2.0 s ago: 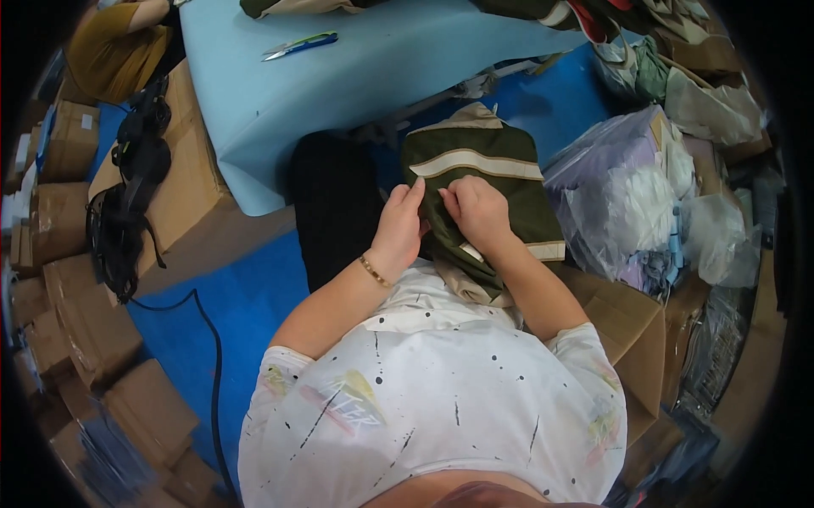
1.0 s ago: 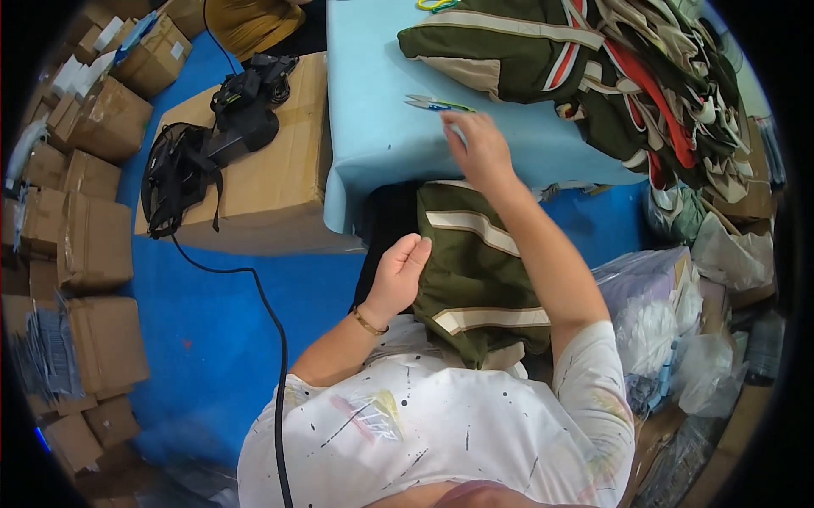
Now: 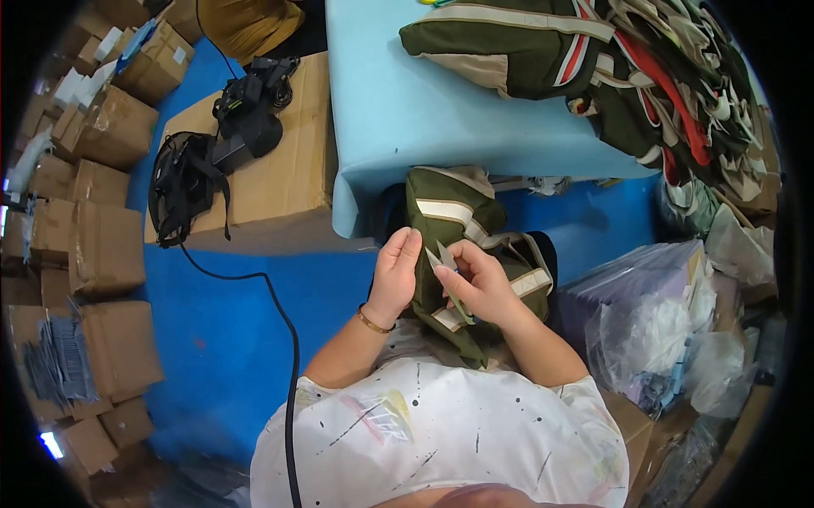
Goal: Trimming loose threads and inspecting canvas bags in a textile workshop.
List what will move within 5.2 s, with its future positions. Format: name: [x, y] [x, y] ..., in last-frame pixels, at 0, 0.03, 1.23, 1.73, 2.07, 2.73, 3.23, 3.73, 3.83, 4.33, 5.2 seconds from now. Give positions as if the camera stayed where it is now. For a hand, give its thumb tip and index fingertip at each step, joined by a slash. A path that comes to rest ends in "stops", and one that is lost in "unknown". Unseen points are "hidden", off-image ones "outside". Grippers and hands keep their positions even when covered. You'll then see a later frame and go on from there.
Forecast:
blue and green thread snips: [449, 277] [449, 275] [452, 272] [455, 270] [456, 271] [480, 244] [464, 251] [457, 274] stops
left hand: [413, 232]/[424, 247] [413, 231]/[424, 246] [414, 240]/[426, 253] [415, 243]/[427, 254] [413, 246]/[430, 248] [417, 244]/[430, 252] [419, 250]/[423, 259] [413, 246]/[426, 251] stops
right hand: [439, 273]/[446, 270] [439, 272]/[444, 268] [442, 280]/[446, 270] [445, 279]/[447, 274] [447, 278]/[451, 268] [472, 236]/[472, 232] [434, 272]/[455, 252] [447, 288]/[448, 256] [447, 287]/[447, 256] [449, 286]/[451, 254] [450, 282]/[450, 250]

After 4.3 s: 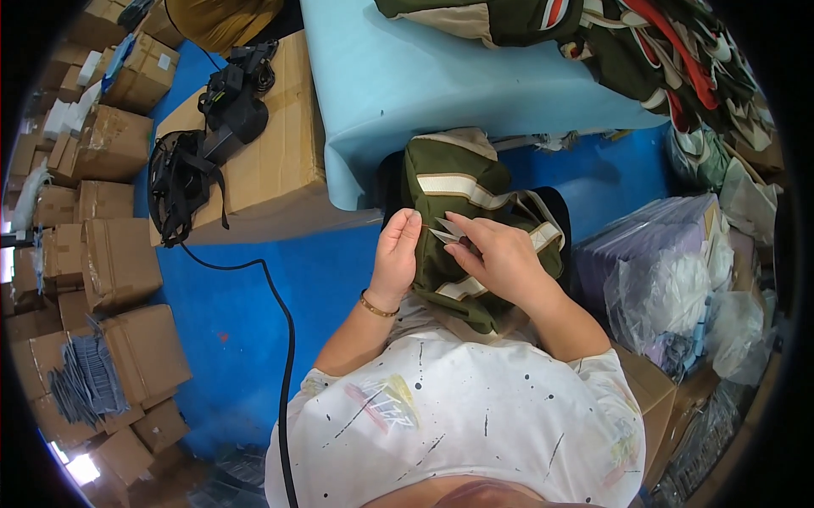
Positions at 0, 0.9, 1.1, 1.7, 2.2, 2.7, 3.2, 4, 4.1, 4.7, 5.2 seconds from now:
blue and green thread snips: [460, 237] [461, 235] [460, 236] [456, 233] [467, 238] [462, 239] [459, 243] [463, 241] [462, 242] [458, 245] [439, 219]
right hand: [453, 249]/[451, 215] [454, 245]/[450, 211] [456, 247]/[453, 213] [455, 241]/[449, 209] [452, 250]/[452, 225] [462, 253]/[459, 211] [459, 256]/[457, 221] [463, 255]/[464, 223] [462, 256]/[462, 225] [460, 260]/[461, 229] [424, 234]/[445, 208]

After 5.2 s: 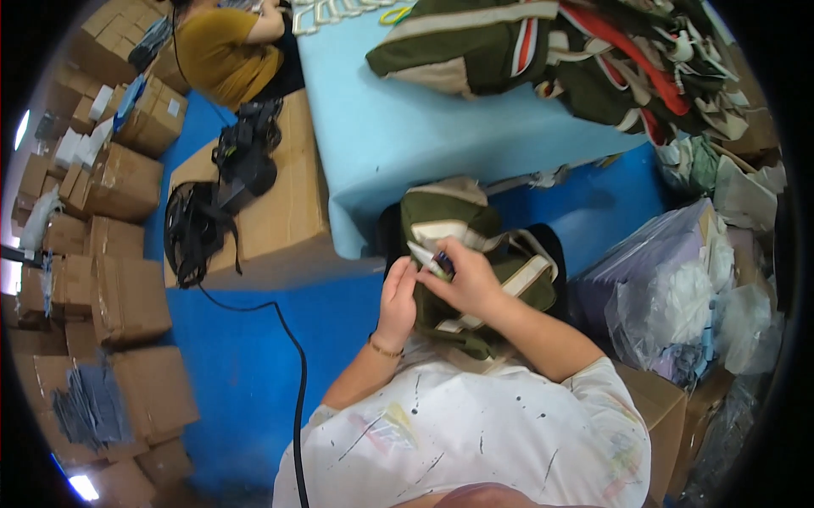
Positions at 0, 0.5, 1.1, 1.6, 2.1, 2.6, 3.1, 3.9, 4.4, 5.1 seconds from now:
blue and green thread snips: [432, 262] [445, 265] [452, 257] [602, 180] [447, 263] [441, 272] [439, 274] [438, 271] [444, 262] [411, 114]
left hand: [409, 267]/[421, 262] [434, 286]/[427, 270] [429, 275]/[412, 259] [396, 261]/[396, 251] [402, 261]/[409, 255] stops
right hand: [420, 276]/[438, 252] [429, 276]/[444, 254] [432, 272]/[444, 259] [579, 181]/[593, 171] [450, 275]/[448, 239] [449, 283]/[442, 255] [445, 285]/[439, 258] [443, 283]/[436, 253] [459, 263]/[446, 257] [413, 121]/[403, 103]

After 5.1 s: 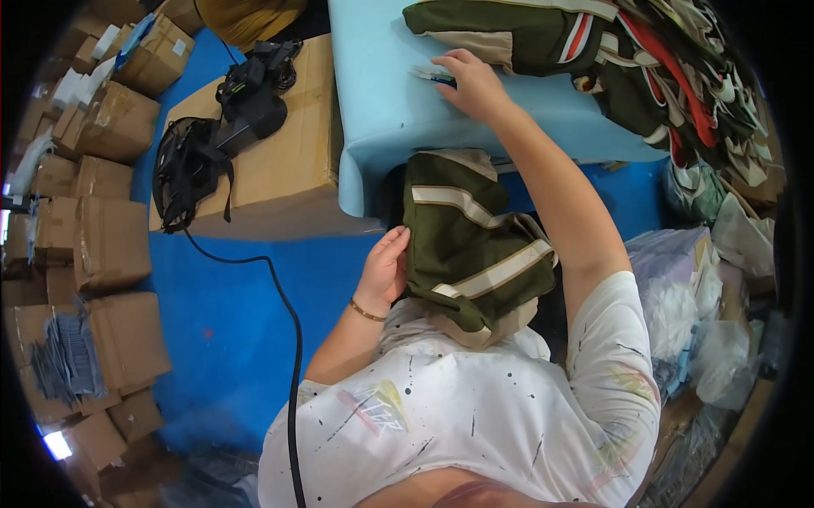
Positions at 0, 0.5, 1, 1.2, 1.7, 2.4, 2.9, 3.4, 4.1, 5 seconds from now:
olive green canvas bag with cream straps: [468, 246] [467, 245] [471, 249] [469, 247] [472, 236] [533, 260] [555, 264] [552, 260] [534, 267] [534, 272]
left hand: [404, 232]/[414, 227] [406, 227]/[418, 226] [421, 233]/[422, 237] [424, 240]/[420, 243] [418, 255]/[419, 243] [499, 262]/[509, 234] [524, 337]/[555, 316] [519, 326]/[549, 314] [538, 264]/[528, 271] [529, 268]/[527, 261]
right hand: [438, 85]/[431, 66] [437, 248]/[429, 226] [445, 211]/[438, 200] [433, 188]/[426, 176] [409, 248]/[410, 231] [590, 250]/[592, 258] [605, 267]/[593, 257] [584, 256]/[575, 253] [577, 258]/[562, 250] [562, 256]/[550, 266]

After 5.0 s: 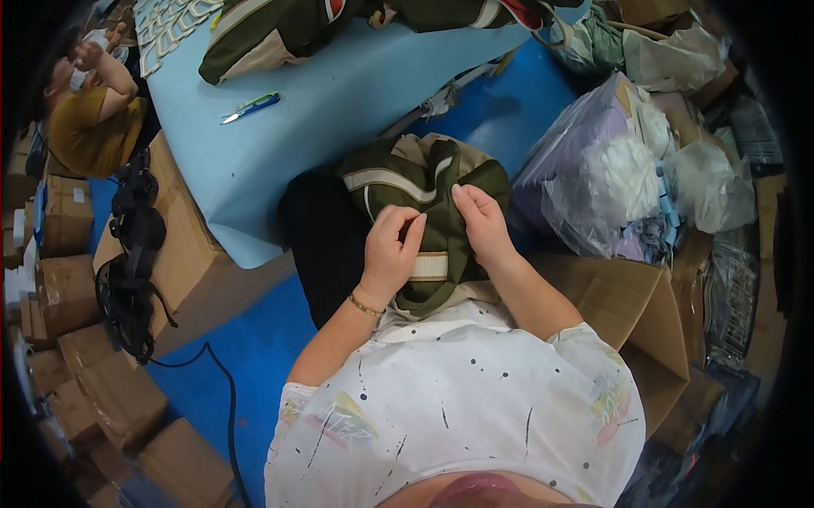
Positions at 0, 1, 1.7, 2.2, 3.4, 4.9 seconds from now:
olive green canvas bag with cream straps: [432, 222] [415, 209] [416, 211] [411, 214] [413, 199] [425, 212]
blue and green thread snips: [251, 108] [251, 108] [251, 108] [251, 108] [416, 169] [488, 237]
left hand: [424, 222]/[419, 216] [407, 230]/[402, 222] [418, 235]/[407, 214] [418, 230]/[415, 225] [446, 230]/[443, 228] [453, 238]/[449, 237]
right hand: [453, 190]/[448, 207] [418, 191]/[423, 198] [417, 208]/[418, 211] [417, 223]/[418, 217] [420, 176]/[419, 177] [492, 244]/[488, 235]

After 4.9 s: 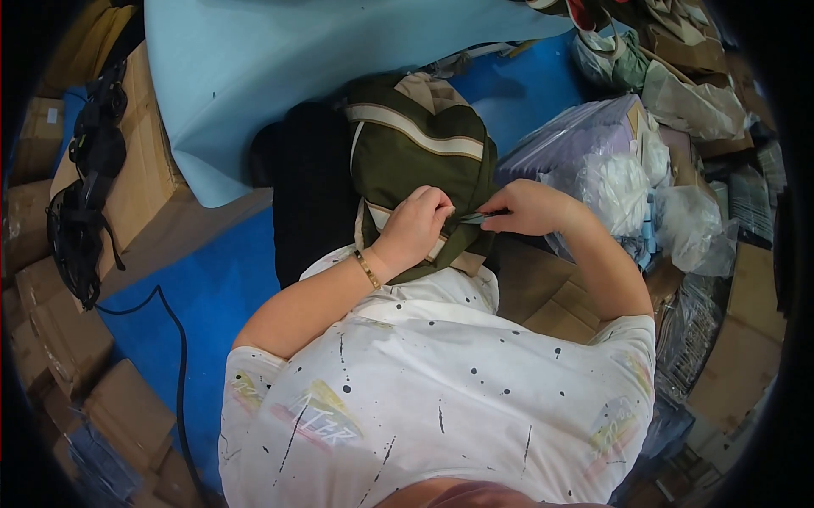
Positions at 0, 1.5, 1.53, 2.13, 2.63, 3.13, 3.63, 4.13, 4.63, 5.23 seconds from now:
olive green canvas bag with cream straps: [422, 175] [495, 191] [499, 195] [469, 175] [374, 185] [343, 173] [363, 191] [379, 197] stops
blue and green thread snips: [485, 217] [593, 154] [599, 158] [578, 75] [312, 36] [247, 13] stops
left hand: [447, 210]/[442, 207] [445, 102]/[477, 65] [462, 104]/[506, 70] [417, 192]/[432, 166] [301, 214]/[305, 179] [268, 209]/[278, 177] [229, 203]/[245, 200] [406, 162]/[401, 120] [395, 176]/[401, 153] [391, 162]/[389, 144]
right hand: [488, 226]/[483, 215] [575, 191]/[564, 167] [581, 201]/[568, 176] [555, 93]/[558, 84] [318, 50]/[317, 30] [300, 42]/[292, 31] [445, 81]/[439, 89] [446, 97]/[435, 102] [424, 172]/[421, 149] [561, 140]/[568, 129]

